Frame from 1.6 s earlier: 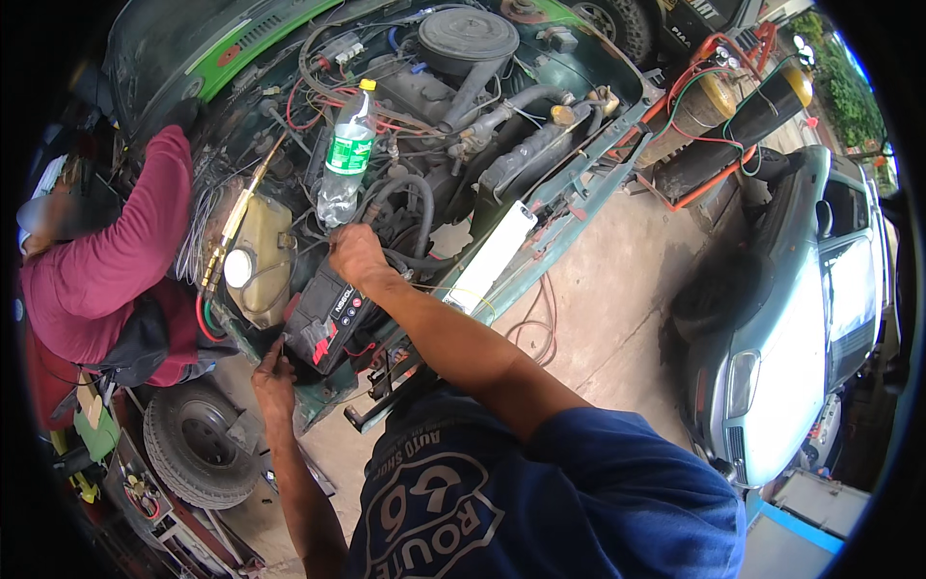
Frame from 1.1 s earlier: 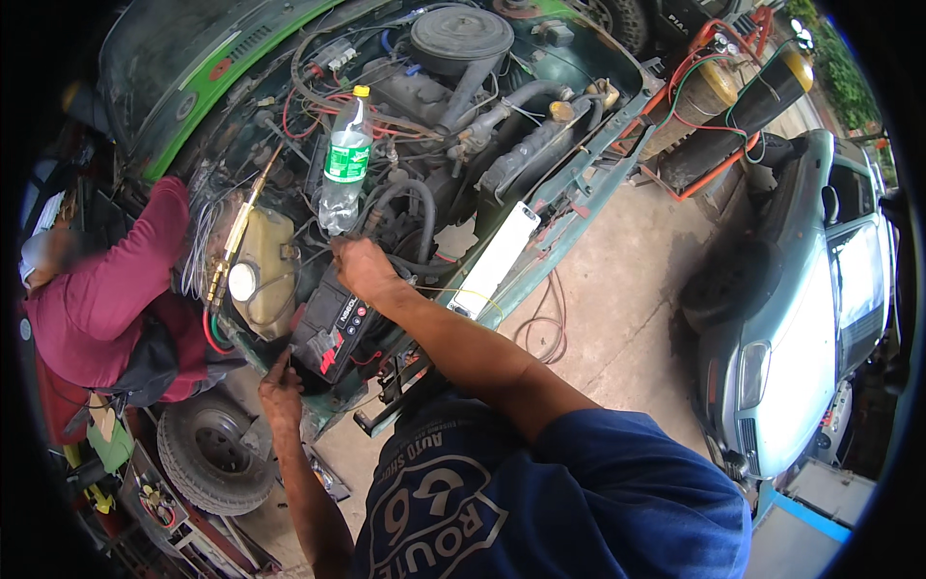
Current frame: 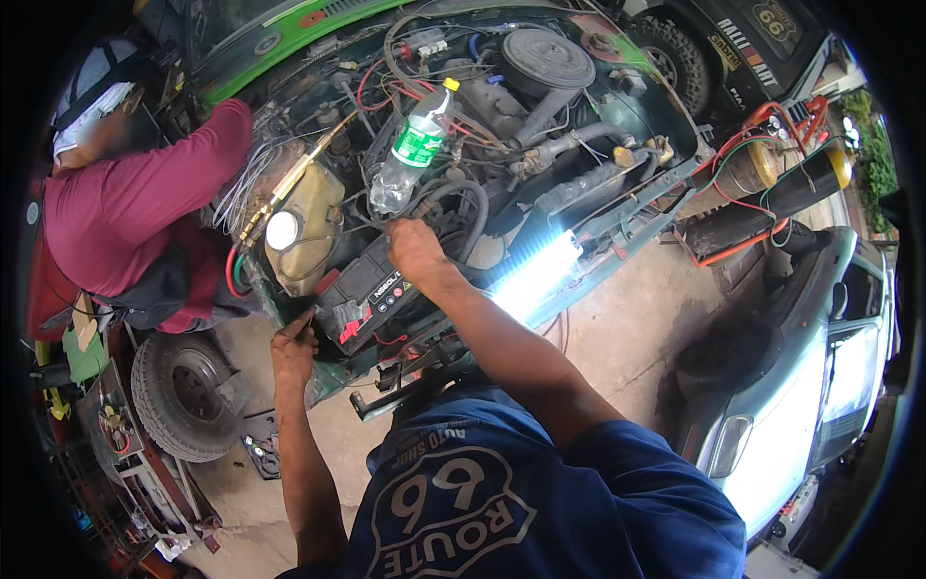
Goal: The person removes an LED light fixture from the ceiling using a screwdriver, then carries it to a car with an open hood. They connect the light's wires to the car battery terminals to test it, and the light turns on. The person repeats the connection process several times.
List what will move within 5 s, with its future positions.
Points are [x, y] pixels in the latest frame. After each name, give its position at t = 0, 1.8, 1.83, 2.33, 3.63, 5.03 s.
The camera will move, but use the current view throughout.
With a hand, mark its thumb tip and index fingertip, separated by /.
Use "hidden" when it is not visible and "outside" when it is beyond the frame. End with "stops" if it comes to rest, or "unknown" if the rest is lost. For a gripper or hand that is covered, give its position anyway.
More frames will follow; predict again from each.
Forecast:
left hand: [310, 332]/[314, 308] [316, 333]/[319, 311] [316, 333]/[319, 311] [311, 329]/[314, 307] [311, 328]/[316, 307] [462, 425]/[472, 410]
right hand: [395, 244]/[392, 237] [402, 241]/[398, 237] [402, 240]/[398, 236] [396, 243]/[394, 241] [393, 235]/[393, 233] [515, 345]/[518, 357]

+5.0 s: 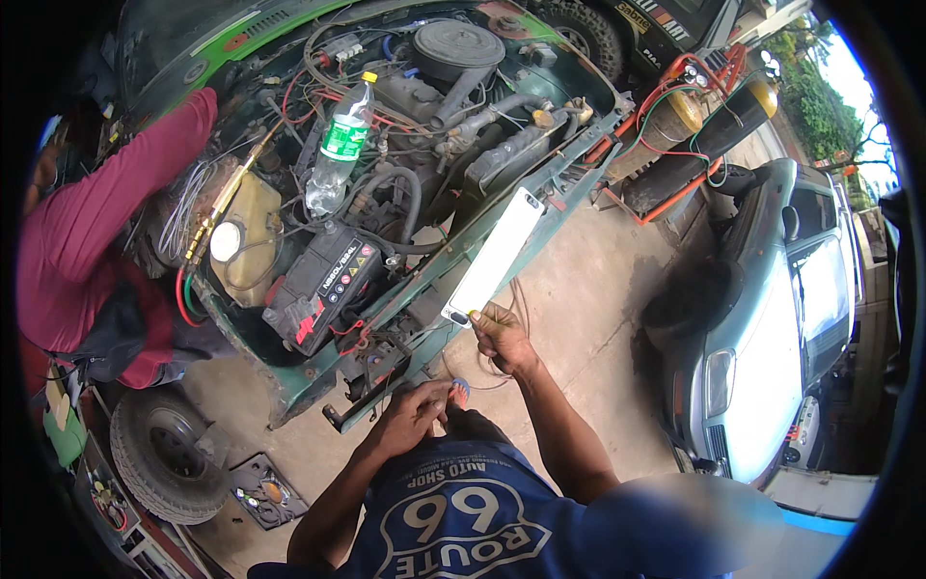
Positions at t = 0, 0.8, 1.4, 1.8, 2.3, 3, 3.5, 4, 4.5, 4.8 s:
rectangular LED light panel with wires: [493, 256] [671, 458] [721, 509] [716, 530] [735, 510] [752, 496] [761, 481] [767, 473] stops
left hand: [441, 407]/[448, 390] [676, 474]/[674, 460] [722, 506]/[718, 509] [723, 529]/[718, 532] [737, 512]/[735, 513] [754, 499]/[750, 503] [764, 484]/[760, 486] [768, 475]/[765, 478] stops
right hand: [475, 313]/[481, 325] [644, 490]/[638, 483] [699, 524]/[694, 521] [694, 533]/[692, 532] [708, 539]/[705, 538] [735, 520]/[733, 519] [747, 503]/[745, 502] [754, 494]/[752, 493] [759, 488]/[757, 486] [760, 488]/[758, 486]

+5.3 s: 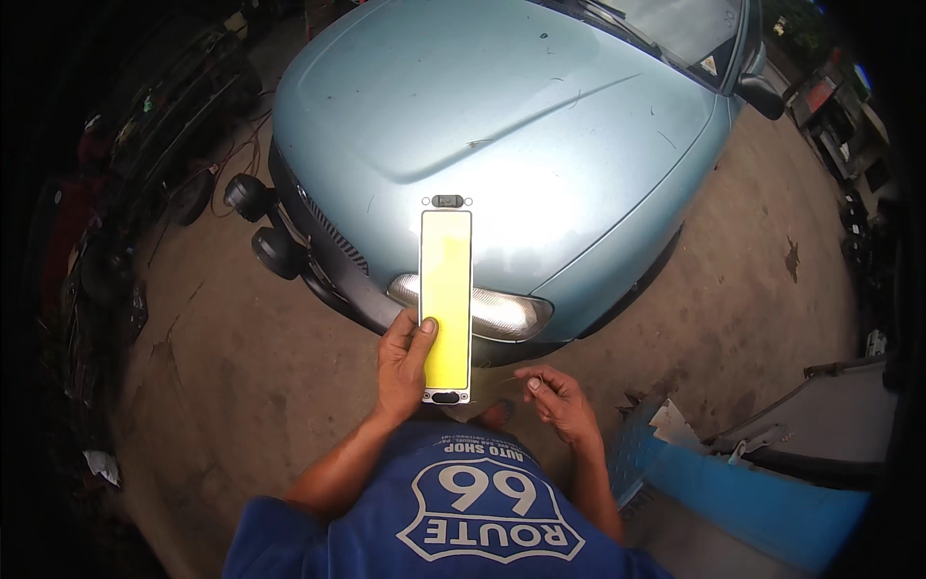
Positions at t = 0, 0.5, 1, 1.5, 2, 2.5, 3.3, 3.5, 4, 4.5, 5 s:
rectangular LED light panel with wires: [446, 298] [189, 343] [126, 287] [113, 218] [128, 174] [129, 139] [155, 112] [159, 109] [158, 99] [150, 121] [150, 126]
left hand: [430, 320]/[443, 321] [176, 353]/[184, 352] [115, 289]/[122, 289] [105, 221]/[110, 221] [120, 179]/[123, 179] [135, 182]/[138, 178] [127, 187]/[129, 186] [123, 180]/[124, 180] [114, 178]/[114, 177] [121, 149]/[121, 148] [124, 151]/[124, 149]
right hand: [533, 380]/[519, 375] [233, 332]/[232, 323] [160, 243]/[161, 243] [118, 211]/[123, 214] [124, 171]/[125, 176] [126, 134]/[126, 138] [152, 108]/[151, 110] [156, 104]/[156, 107] [155, 97]/[154, 99] [146, 118]/[146, 120] [146, 123]/[147, 124]

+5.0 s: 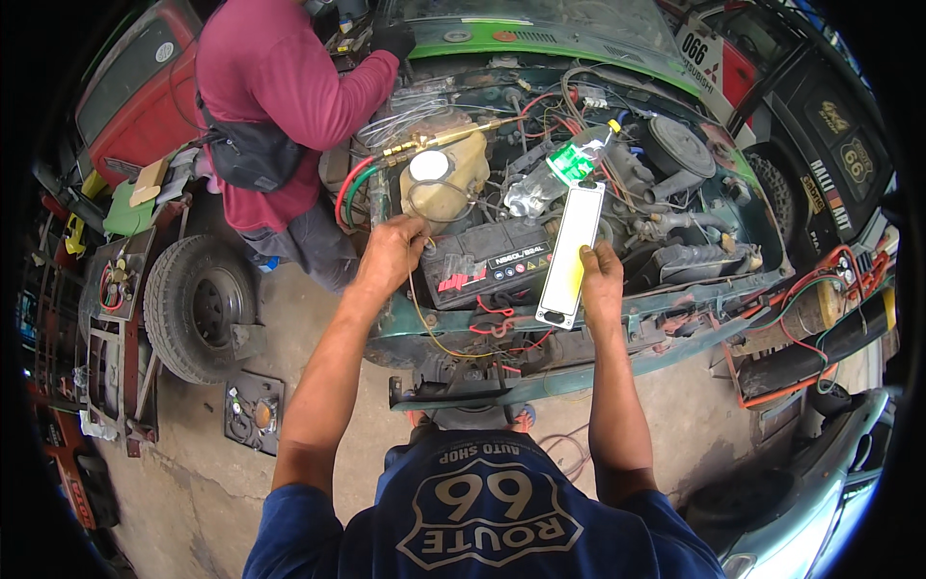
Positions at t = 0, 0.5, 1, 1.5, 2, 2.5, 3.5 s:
rectangular LED light panel with wires: [572, 255] [563, 254] [558, 270] [557, 279] [553, 274] [547, 278] [556, 292]
right hand: [585, 250]/[579, 255] [579, 250]/[570, 253] [568, 260]/[561, 268] [568, 267]/[559, 276] [559, 265]/[555, 275] [552, 272]/[546, 275] [607, 245]/[618, 236]

